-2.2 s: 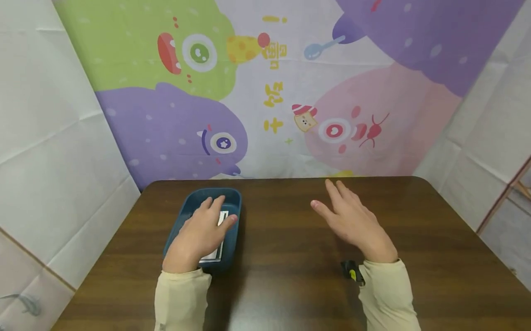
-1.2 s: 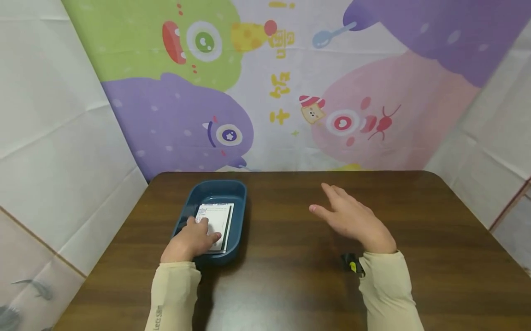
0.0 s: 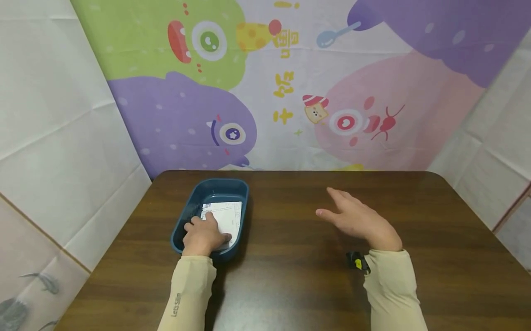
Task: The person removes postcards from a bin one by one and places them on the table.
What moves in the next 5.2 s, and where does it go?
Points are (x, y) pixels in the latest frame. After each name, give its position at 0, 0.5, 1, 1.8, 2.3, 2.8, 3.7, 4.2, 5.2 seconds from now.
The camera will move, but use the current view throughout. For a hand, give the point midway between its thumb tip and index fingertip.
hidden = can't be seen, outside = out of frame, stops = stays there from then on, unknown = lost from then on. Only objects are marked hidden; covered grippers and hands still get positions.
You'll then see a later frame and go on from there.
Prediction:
dark blue plastic bin: (212, 218) (212, 218) (225, 216) (230, 216) stops
white postcard with purple lettering: (220, 225) (226, 224) (226, 224) (226, 224) (234, 225) stops
left hand: (218, 223) (201, 208) (199, 210) (203, 215) (205, 215) (210, 208) stops
right hand: (318, 198) (315, 200) (291, 210) (242, 234) (236, 218) (234, 218) (220, 220) (225, 223) (225, 225)

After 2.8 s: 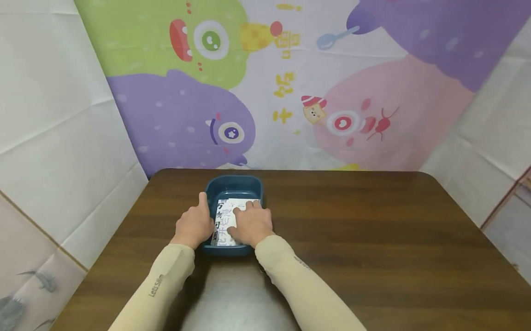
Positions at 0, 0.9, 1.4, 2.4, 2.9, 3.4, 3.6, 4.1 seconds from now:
dark blue plastic bin: (233, 215) (232, 215) (232, 215) (232, 217) (232, 217) (232, 217) (229, 217) (205, 219)
white postcard with purple lettering: (238, 222) (238, 222) (240, 221) (236, 222) (236, 225) (230, 222) (228, 221) (263, 196)
left hand: (209, 207) (206, 207) (206, 206) (206, 207) (207, 207) (205, 207) (202, 206) (182, 206)
right hand: (233, 216) (219, 218) (224, 222) (224, 223) (227, 213) (226, 205) (223, 201) (274, 172)

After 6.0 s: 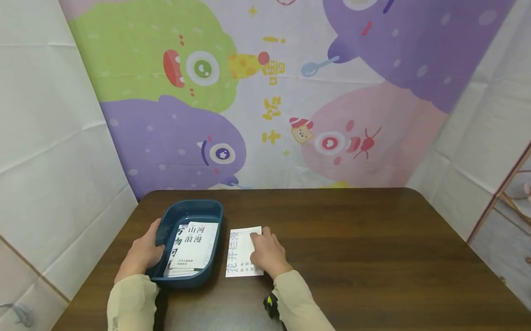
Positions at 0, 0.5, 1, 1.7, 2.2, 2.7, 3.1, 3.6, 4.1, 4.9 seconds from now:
white postcard with four large black characters: (194, 246) (194, 246) (194, 246) (193, 245) (195, 245) (189, 247) (187, 242) (184, 245) (182, 246) (263, 217)
right hand: (252, 240) (251, 240) (252, 240) (195, 230) (192, 251) (187, 253) (182, 248) (194, 240) (192, 240) (267, 204)

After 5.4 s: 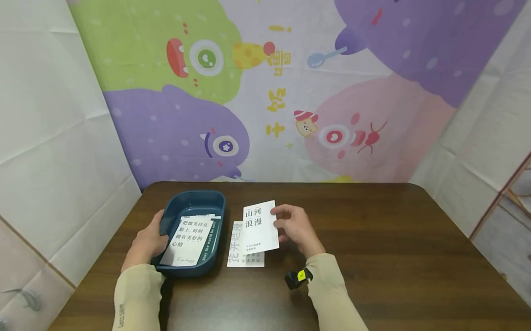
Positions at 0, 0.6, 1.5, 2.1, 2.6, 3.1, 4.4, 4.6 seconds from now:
white postcard with four large black characters: (261, 227) (255, 239) (257, 243) stops
right hand: (269, 215) (264, 227) (268, 232) (269, 232) (253, 225) (232, 253) stops

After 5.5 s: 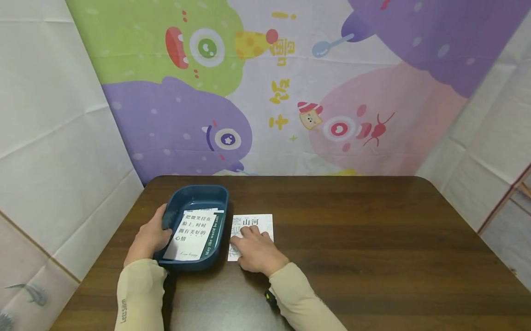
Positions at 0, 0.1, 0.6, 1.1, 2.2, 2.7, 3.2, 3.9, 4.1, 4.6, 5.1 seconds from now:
right hand: (235, 247) (235, 247) (237, 245) (224, 213) (193, 235) (193, 233) (192, 232) (193, 233) (194, 233) (192, 229) (186, 225)

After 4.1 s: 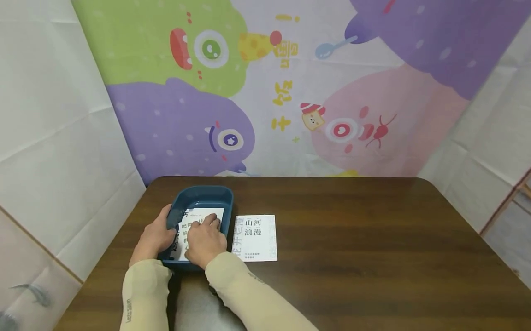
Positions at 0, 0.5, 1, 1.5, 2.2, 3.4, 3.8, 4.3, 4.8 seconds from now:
white postcard with four lines of black text: (194, 239) (192, 235) (187, 230) (231, 199) (268, 233) (267, 237) stops
right hand: (197, 233) (195, 229) (189, 225) (244, 198) (275, 222) (273, 227) stops

